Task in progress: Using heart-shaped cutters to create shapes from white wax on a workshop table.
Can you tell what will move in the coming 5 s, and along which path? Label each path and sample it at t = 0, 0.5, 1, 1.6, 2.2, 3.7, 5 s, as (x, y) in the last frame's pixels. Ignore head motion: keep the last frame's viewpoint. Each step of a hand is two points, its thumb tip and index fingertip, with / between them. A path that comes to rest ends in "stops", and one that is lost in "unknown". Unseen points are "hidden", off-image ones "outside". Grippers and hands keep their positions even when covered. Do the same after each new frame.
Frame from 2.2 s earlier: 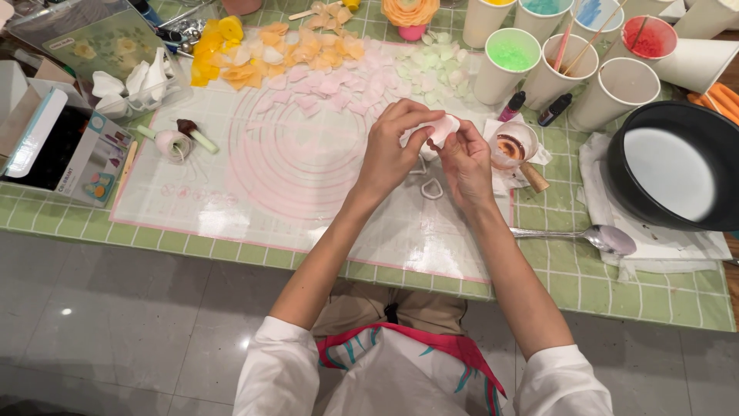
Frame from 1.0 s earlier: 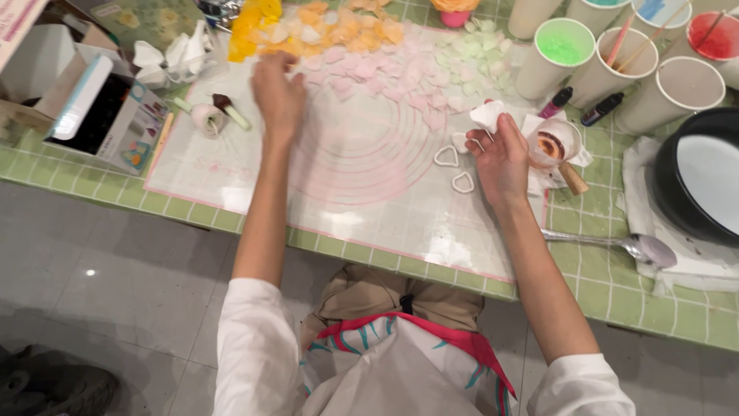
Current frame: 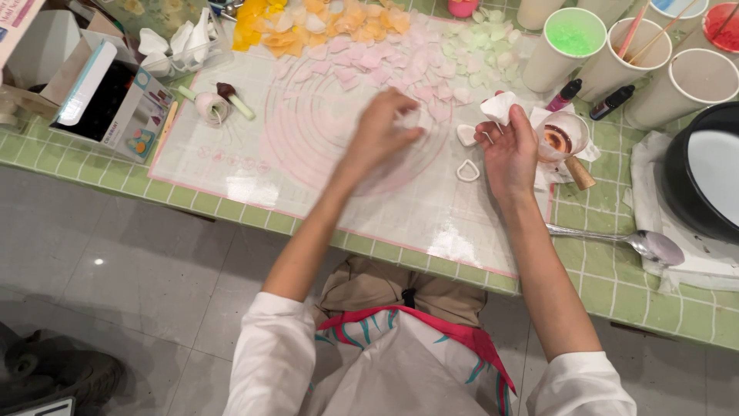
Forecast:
larger white heart-shaped cutter: (416, 119) (261, 107) (281, 117) (287, 117) (286, 116) (283, 115) (280, 119)
left hand: (420, 134)/(416, 108) (274, 116)/(266, 94) (284, 128)/(282, 105) (282, 124)/(279, 115) (283, 119)/(279, 108) (280, 131)/(283, 109) (280, 134)/(276, 124)

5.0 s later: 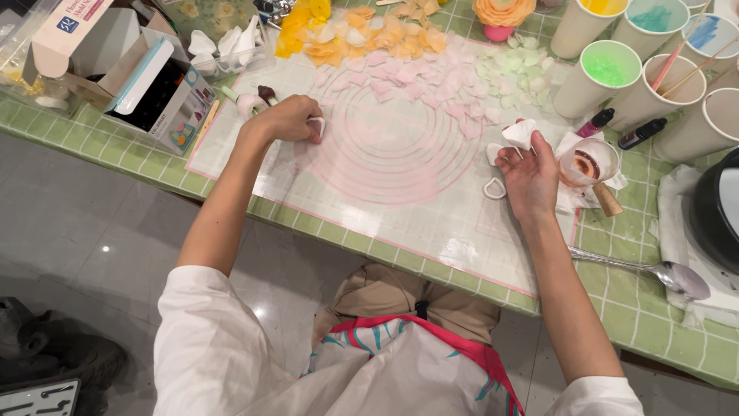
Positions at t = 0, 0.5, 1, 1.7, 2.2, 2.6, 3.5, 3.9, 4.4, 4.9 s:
larger white heart-shaped cutter: (316, 126) (312, 128) (312, 128) (313, 126) (313, 126) (313, 125) (436, 131) (470, 146) (466, 150) (463, 173)
white silicone petal mold, hollow half: (520, 133) (519, 132) (520, 132) (520, 132) (520, 133) (519, 133) (503, 166) (503, 168) (502, 166) (520, 158)
thin pale pink wax petal: hidden hidden hidden (311, 127) (312, 127) (312, 126) (434, 133) (467, 148) (471, 152) (488, 136)
left hand: (315, 141)/(312, 131) (309, 141)/(306, 126) (307, 139)/(306, 125) (305, 131)/(310, 122) (307, 136)/(319, 122) (305, 130)/(314, 119) (436, 136)/(434, 129) (466, 148)/(465, 143) (465, 147)/(466, 142) (463, 167)/(468, 153)
right hand: (539, 136)/(519, 122) (540, 135)/(519, 122) (540, 136)/(520, 123) (539, 136)/(519, 122) (540, 136)/(521, 123) (539, 137)/(520, 122) (477, 162)/(482, 134) (473, 162)/(476, 139) (479, 158)/(474, 155) (500, 144)/(493, 145)

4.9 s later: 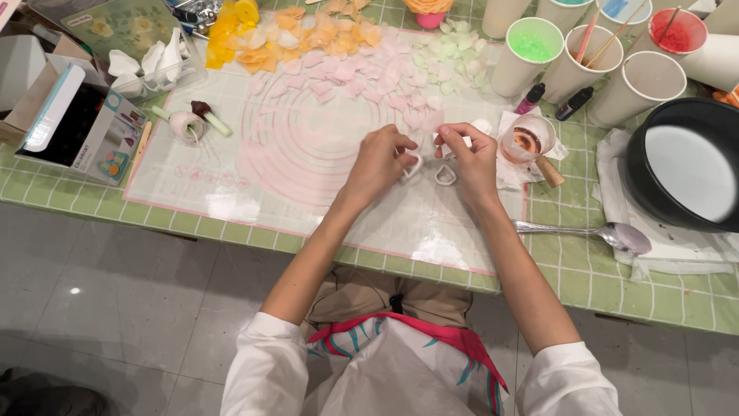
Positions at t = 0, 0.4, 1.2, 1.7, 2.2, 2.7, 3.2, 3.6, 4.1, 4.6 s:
white silicone petal mold, hollow half: (465, 142) (463, 141) (441, 136) (458, 123) (475, 117) (461, 128) (458, 120) (441, 127) (448, 140) (437, 127)
white silicone petal mold, domed half: (428, 146) (428, 146) (428, 146) (428, 146) (436, 127) (459, 122) (461, 113) (444, 119) (449, 133) (438, 120)
thin pale pink wax petal: (432, 124) (432, 119) (440, 132) (458, 120) (475, 116) hidden hidden hidden hidden hidden
left hand: (413, 158)/(415, 143) (420, 123)/(424, 118) (434, 129)/(432, 127) (446, 115)/(437, 105) (438, 146)/(443, 119) (449, 142)/(467, 112) (453, 137)/(455, 97) (434, 130)/(435, 116) (441, 138)/(440, 134) (432, 126)/(429, 116)
right hand: (444, 131)/(438, 132) (444, 130)/(436, 131) (459, 120)/(429, 117) (480, 115)/(460, 106) (497, 114)/(478, 100) (484, 116)/(462, 116) (465, 122)/(461, 98) (443, 134)/(441, 118) (453, 142)/(453, 144) (439, 136)/(440, 117)

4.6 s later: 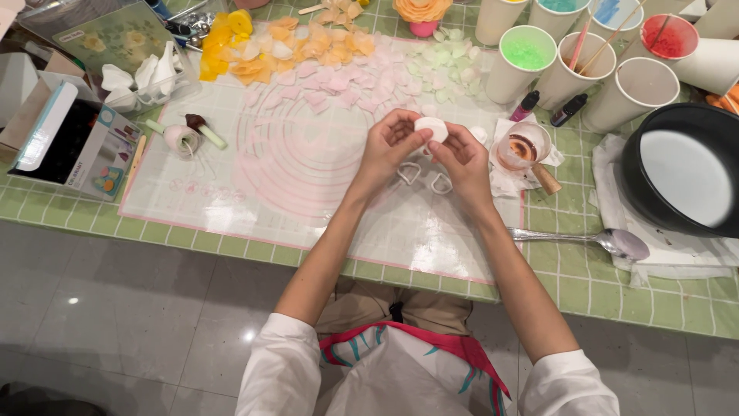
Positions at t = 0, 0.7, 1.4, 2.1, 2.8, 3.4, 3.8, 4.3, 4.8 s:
white silicone petal mold, hollow half: (431, 134) (433, 146) (440, 140) (435, 143) (442, 130) (452, 123) (449, 125) (446, 131) (456, 120)
white silicone petal mold, domed half: (431, 128) (433, 140) (440, 134) (435, 137) (430, 126) (417, 112) (433, 140) stops
thin pale pink wax petal: hidden hidden hidden hidden hidden (451, 121) (448, 123) (442, 128) (324, 87)
left hand: (425, 134)/(423, 123) (430, 145)/(434, 139) (432, 146)/(437, 129) (430, 147)/(437, 132) (427, 132)/(428, 119) (419, 121)/(419, 110) (432, 112)/(439, 99) (435, 127)/(440, 114) (331, 93)/(326, 79)
right hand: (433, 144)/(433, 124) (437, 151)/(439, 147) (444, 144)/(442, 141) (440, 147)/(442, 143) (449, 134)/(441, 116) (468, 126)/(453, 111) (467, 129)/(448, 121) (458, 134)/(449, 129) (472, 122)/(458, 111)

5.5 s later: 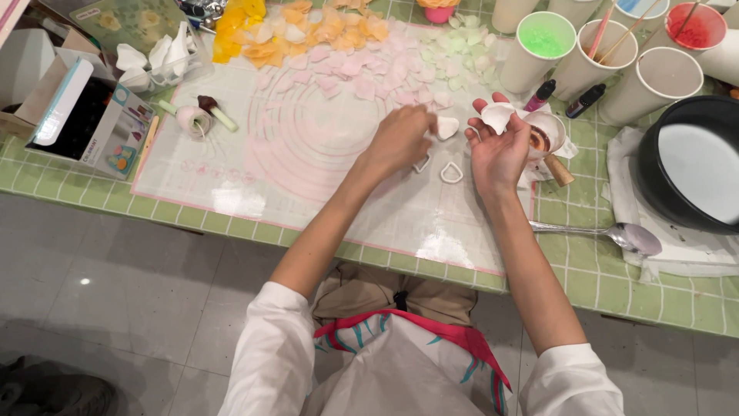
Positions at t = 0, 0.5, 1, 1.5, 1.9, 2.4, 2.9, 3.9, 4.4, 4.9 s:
larger white heart-shaped cutter: (420, 163) (397, 142) (411, 149) (493, 193) (507, 178) (307, 133) (281, 129) (293, 136) stops
white silicone petal mold, hollow half: (498, 117) (494, 119) (464, 153) (541, 184) (640, 225) (555, 193) (454, 146) (462, 128) stops
left hand: (425, 143)/(430, 133) (402, 157)/(400, 132) (404, 160)/(410, 120) (467, 195)/(486, 161) (475, 177)/(501, 153) (329, 140)/(321, 118) (292, 140)/(284, 114) (291, 135)/(286, 127) (290, 143)/(287, 132) (282, 134)/(283, 132)
right hand: (515, 116)/(495, 95) (514, 116)/(491, 100) (420, 154)/(417, 129) (507, 179)/(503, 175) (619, 209)/(618, 194) (524, 185)/(534, 189) (464, 126)/(441, 132) (472, 106)/(450, 112) stops

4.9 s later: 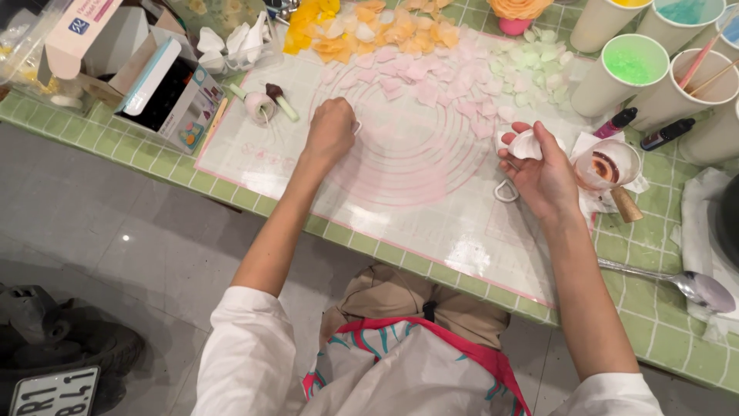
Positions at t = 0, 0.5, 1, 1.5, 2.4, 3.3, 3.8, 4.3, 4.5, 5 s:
larger white heart-shaped cutter: (356, 127) (359, 125) (359, 125) (360, 125) (371, 103) (486, 140) (472, 137) (474, 177) stops
white silicone petal mold, hollow half: (525, 144) (525, 146) (528, 150) (525, 150) (519, 157) (531, 158) (542, 154) (528, 154) (522, 153) (516, 142)
thin pale pink wax petal: hidden hidden hidden hidden (371, 104) (493, 138) (503, 131) (503, 131) (504, 124) (514, 138)
left hand: (347, 128)/(348, 126) (346, 126)/(360, 117) (360, 126)/(356, 126) (352, 131)/(358, 117) (377, 106)/(374, 96) (481, 138)/(489, 133) (469, 129)/(475, 128) (492, 131)/(495, 129) (496, 123)/(495, 127) (512, 139)/(509, 138)
right hand: (541, 126)/(517, 127) (540, 128)/(516, 129) (543, 132)/(519, 133) (539, 132)/(515, 134) (525, 143)/(512, 136) (499, 147)/(499, 134) (517, 135)/(510, 137) (520, 139)/(508, 140) (552, 124)/(514, 126) (537, 132)/(510, 125)

